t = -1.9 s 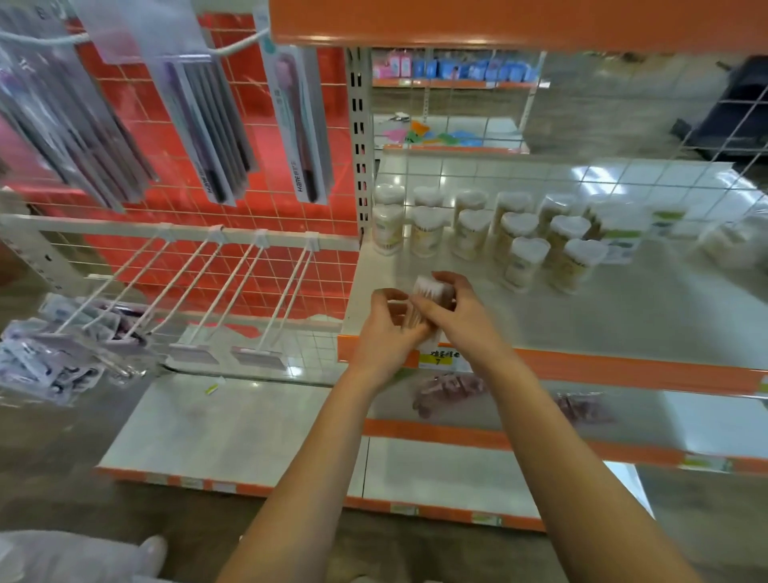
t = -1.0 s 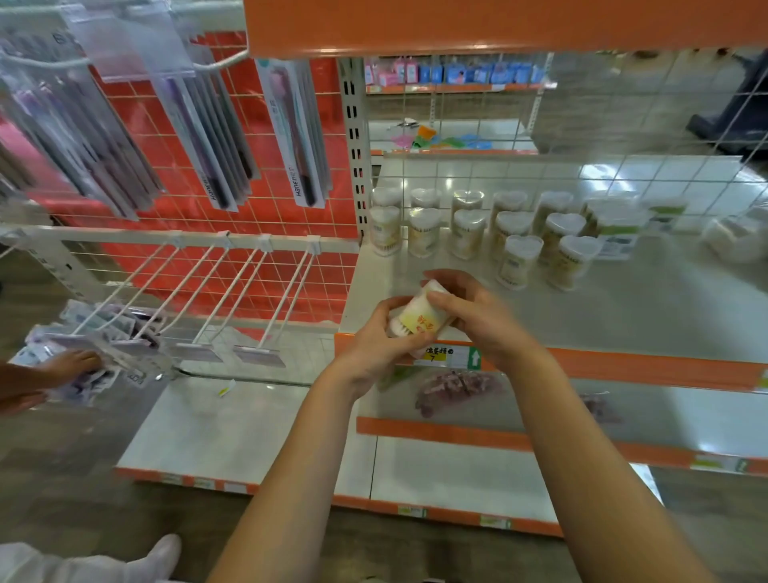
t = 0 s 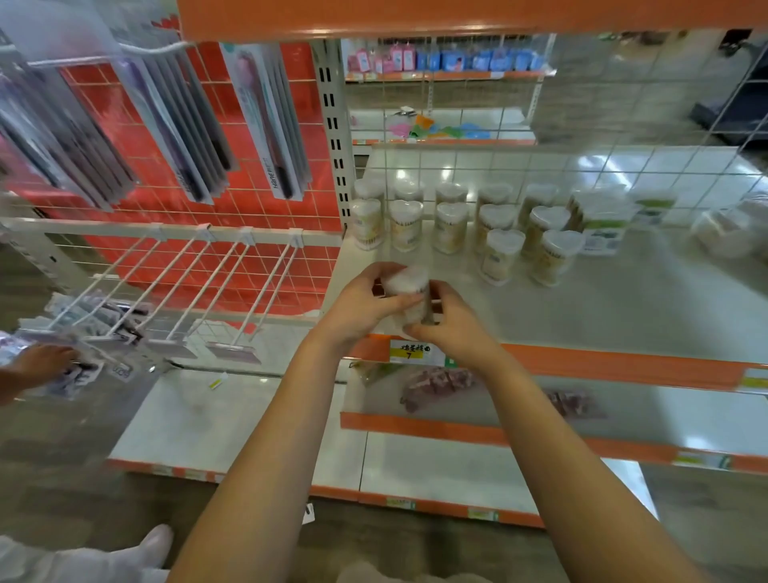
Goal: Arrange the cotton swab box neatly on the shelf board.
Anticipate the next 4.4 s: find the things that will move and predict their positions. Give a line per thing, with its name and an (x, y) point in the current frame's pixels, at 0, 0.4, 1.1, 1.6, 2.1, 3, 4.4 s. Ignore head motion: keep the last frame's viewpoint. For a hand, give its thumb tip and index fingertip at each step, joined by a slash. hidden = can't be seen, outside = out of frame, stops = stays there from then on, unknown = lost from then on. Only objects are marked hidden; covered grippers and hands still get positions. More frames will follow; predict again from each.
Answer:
heart-shaped cotton swab box: (408, 295) (432, 288) (449, 253) (451, 248) stops
left hand: (420, 292)/(406, 267) (444, 293)/(427, 257) (457, 261)/(444, 232) (462, 256)/(443, 230) (465, 256)/(444, 233) (486, 303)/(482, 299) outside
right hand: (404, 320)/(414, 284) (423, 317)/(439, 295) (452, 272)/(459, 277) (455, 266)/(460, 273) (455, 266)/(461, 274) (490, 297)/(504, 293) outside

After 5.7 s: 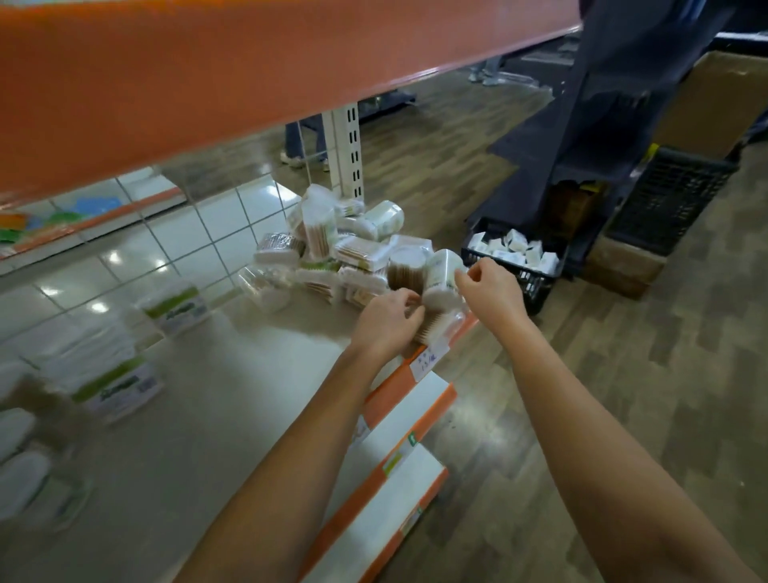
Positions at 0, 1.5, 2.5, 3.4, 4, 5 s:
heart-shaped cotton swab box: (443, 280) (298, 406) outside outside outside outside
left hand: (420, 302)/(418, 297) (256, 448)/(249, 429) outside outside outside outside
right hand: (457, 269)/(465, 280) (277, 421)/(291, 373) outside outside outside outside

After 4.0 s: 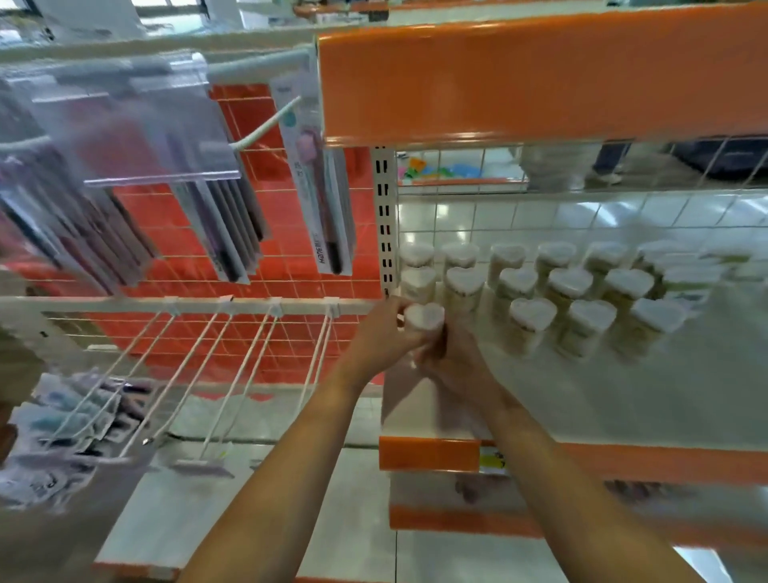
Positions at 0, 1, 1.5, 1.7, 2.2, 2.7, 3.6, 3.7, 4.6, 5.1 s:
left hand: (440, 332)/(421, 308) (439, 326)/(419, 303) (430, 318)/(409, 281) (447, 309)/(437, 275) (592, 329)/(592, 305) outside outside outside outside outside
right hand: (415, 354)/(416, 327) (406, 354)/(425, 324) (430, 347)/(431, 316) (453, 334)/(457, 295) (594, 346)/(599, 311) outside outside outside outside outside

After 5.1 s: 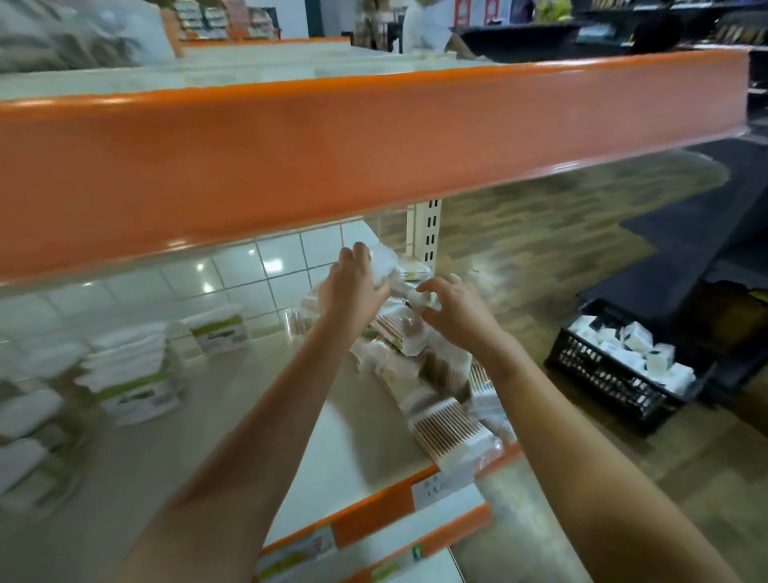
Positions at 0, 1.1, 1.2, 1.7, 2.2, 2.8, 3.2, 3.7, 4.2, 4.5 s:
heart-shaped cotton swab box: hidden (330, 291) (311, 298) (181, 385) outside outside outside outside outside outside
left hand: (396, 272)/(363, 254) (346, 300)/(328, 263) (325, 309)/(312, 271) (198, 396)/(183, 350) (2, 527)/outside outside outside outside outside outside
right hand: (420, 306)/(418, 285) (381, 315)/(376, 295) (370, 319)/(361, 299) (267, 392)/(265, 369) (110, 494)/(109, 461) outside outside outside outside outside

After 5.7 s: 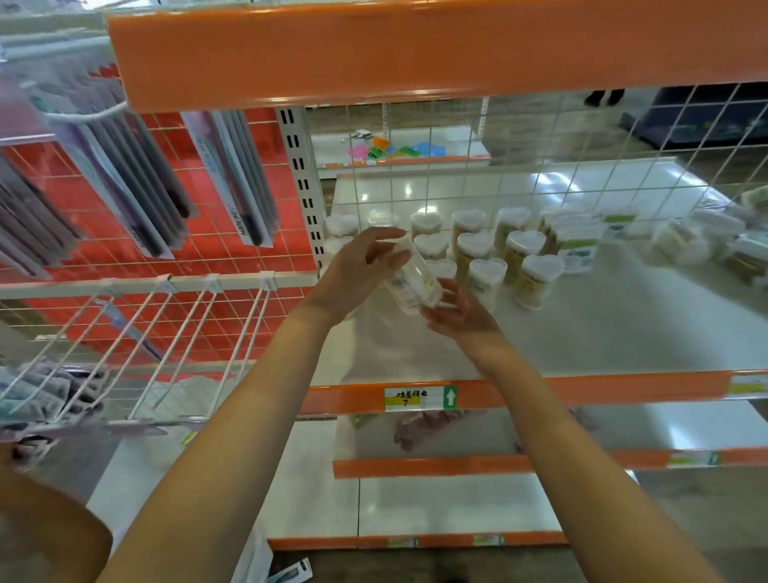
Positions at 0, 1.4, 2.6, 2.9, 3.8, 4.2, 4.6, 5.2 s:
heart-shaped cotton swab box: (412, 280) (392, 306) (391, 281) stops
left hand: (405, 250)/(405, 235) (399, 329)/(383, 328) (400, 303)/(376, 297) (388, 311)/(355, 284) (449, 277)/(448, 257) (470, 271)/(470, 258) (476, 275)/(475, 263) (501, 278)/(485, 252)
right hand: (417, 309)/(428, 283) (397, 307)/(402, 278) (397, 287)/(397, 262) (411, 288)/(411, 263) (500, 292)/(500, 271) (497, 313)/(502, 291) (497, 316)/(496, 299) (492, 320)/(501, 297)

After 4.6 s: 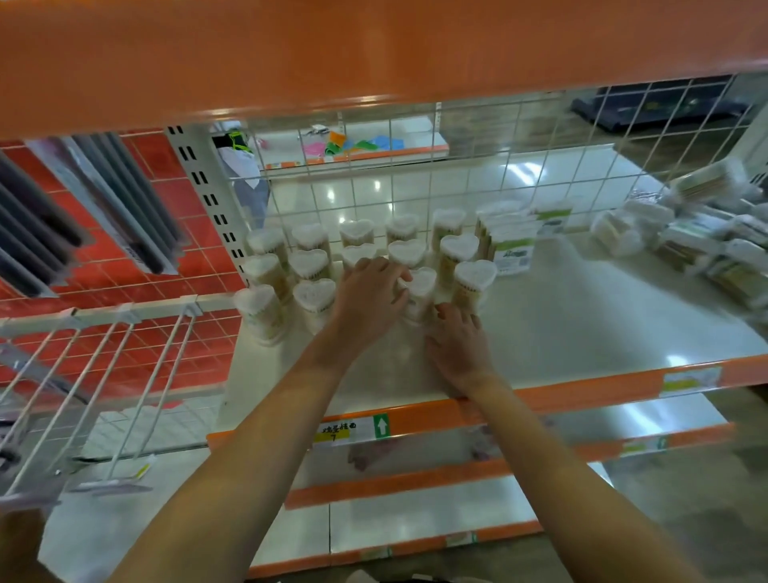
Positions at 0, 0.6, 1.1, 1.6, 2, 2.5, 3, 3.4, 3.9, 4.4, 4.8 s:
heart-shaped cotton swab box: (418, 293) (420, 293) (422, 295) (443, 285) (433, 290) (429, 286) (433, 294) (424, 301) (418, 298) (418, 292) (415, 292)
left hand: (404, 289)/(404, 275) (432, 289)/(416, 261) (432, 274)/(416, 256) (427, 291)/(411, 280) (438, 331)/(426, 301) (433, 323)/(422, 292) (438, 292)/(424, 254) (438, 297)/(427, 269) (431, 299)/(414, 265) (429, 295)/(415, 263) (425, 287)/(415, 255)
right hand: (432, 329)/(433, 310) (428, 333)/(438, 306) (420, 321)/(435, 304) (455, 302)/(464, 270) (451, 293)/(461, 262) (446, 289)/(446, 266) (432, 302)/(444, 275) (418, 316)/(436, 285) (419, 315)/(433, 305) (418, 314)/(433, 304) (439, 329)/(452, 313)

